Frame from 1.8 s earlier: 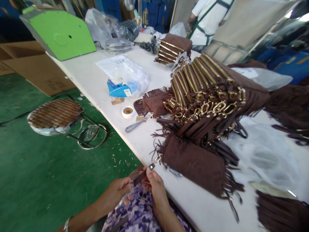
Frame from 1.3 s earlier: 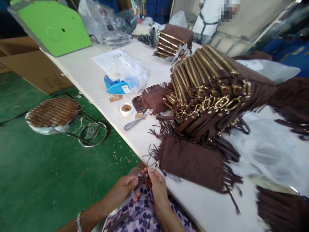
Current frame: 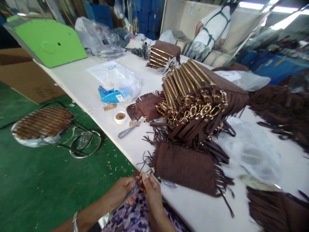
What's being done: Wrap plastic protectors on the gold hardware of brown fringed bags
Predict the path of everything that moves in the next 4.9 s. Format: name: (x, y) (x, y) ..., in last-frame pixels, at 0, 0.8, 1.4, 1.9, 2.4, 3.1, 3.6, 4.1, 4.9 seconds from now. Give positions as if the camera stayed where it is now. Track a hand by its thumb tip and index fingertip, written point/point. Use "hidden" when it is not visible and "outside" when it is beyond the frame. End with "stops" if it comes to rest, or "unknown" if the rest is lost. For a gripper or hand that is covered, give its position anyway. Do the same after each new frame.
clear plastic sleeve: (125, 199) (137, 188) (134, 189) (135, 188) (138, 186) (127, 207) (127, 204) (126, 203) (130, 199)
left hand: (139, 178)/(137, 192) (134, 191)/(143, 178) (141, 196)/(140, 189) (141, 193)/(143, 178) (138, 187)/(140, 183) (148, 177)/(147, 190) (147, 176)/(143, 188) (146, 174)/(145, 184) (153, 168)/(153, 181)
right hand: (144, 175)/(139, 178) (145, 175)/(142, 181) (146, 175)/(140, 177) (147, 175)/(141, 179) (146, 174)/(142, 180) (154, 175)/(144, 181) (152, 180)/(149, 183) (157, 179)/(155, 169) (156, 181)/(151, 173)

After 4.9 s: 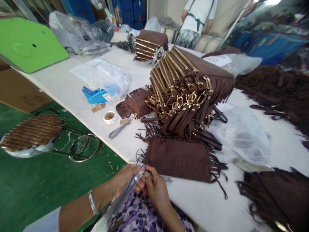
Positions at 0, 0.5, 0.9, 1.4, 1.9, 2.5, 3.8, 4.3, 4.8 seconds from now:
clear plastic sleeve: (123, 197) (120, 196) (124, 199) (127, 205) (123, 205) (126, 204) (120, 210) (117, 210) (117, 210)
left hand: (144, 164)/(146, 177) (148, 163)/(149, 179) (149, 160)/(149, 180) (143, 175)/(143, 187) (144, 181)/(140, 188) (146, 174)/(146, 183) (139, 187)/(139, 191) (139, 188)/(139, 191) (136, 194)/(138, 193)
right hand: (149, 176)/(144, 169) (151, 174)/(147, 172) (151, 169)/(150, 171) (153, 169)/(151, 166) (152, 171)/(151, 170) (154, 168)/(153, 166) (142, 188)/(142, 193) (145, 187)/(140, 189) (145, 185)/(142, 190)

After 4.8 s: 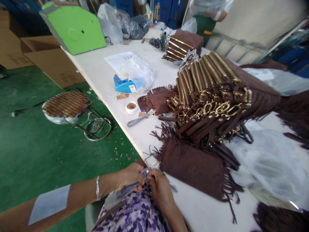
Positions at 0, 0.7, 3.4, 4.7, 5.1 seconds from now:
small piece of clear tape: hidden hidden hidden (296, 206) (287, 207)
right hand: (153, 178)/(149, 181) (152, 181)/(147, 178) outside outside (298, 209)/(293, 215)

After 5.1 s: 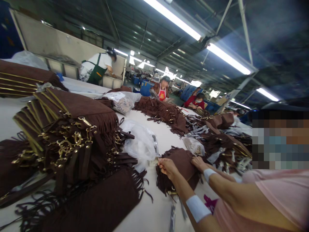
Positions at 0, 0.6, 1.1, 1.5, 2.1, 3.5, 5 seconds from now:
brown fringed bag with wrist strap: hidden (89, 221) outside outside outside outside outside
small piece of clear tape: (156, 162) (128, 196) outside outside outside outside outside
right hand: (158, 158)/(159, 163) (119, 210)/(122, 207) outside outside outside outside outside

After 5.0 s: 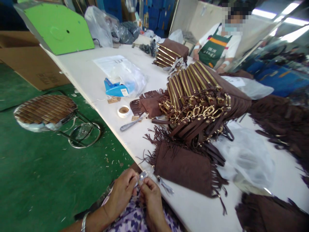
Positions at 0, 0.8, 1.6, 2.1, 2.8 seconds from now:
brown fringed bag with wrist strap: (183, 169) (187, 171) (192, 176) (196, 186) (191, 178)
clear plastic sleeve: (139, 182) (128, 201) (132, 202) (125, 209) (129, 193)
left hand: (138, 175)/(137, 184) (142, 178)/(141, 180) (144, 177)/(142, 186) (141, 173)/(142, 187) (148, 177)/(144, 182)
right hand: (140, 180)/(141, 190) (143, 182)/(143, 186) (143, 183)/(142, 186) (142, 183)/(138, 182) (186, 190)/(183, 183)

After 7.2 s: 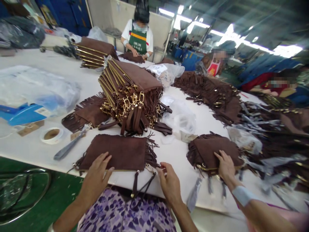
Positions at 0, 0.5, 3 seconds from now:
brown fringed bag with wrist strap: (116, 153) (122, 155) (119, 149)
left hand: (113, 167)/(113, 157) (79, 180)/(78, 173) unknown
right hand: (160, 169)/(160, 164) (155, 171)/(153, 166) (176, 138)/(173, 139)

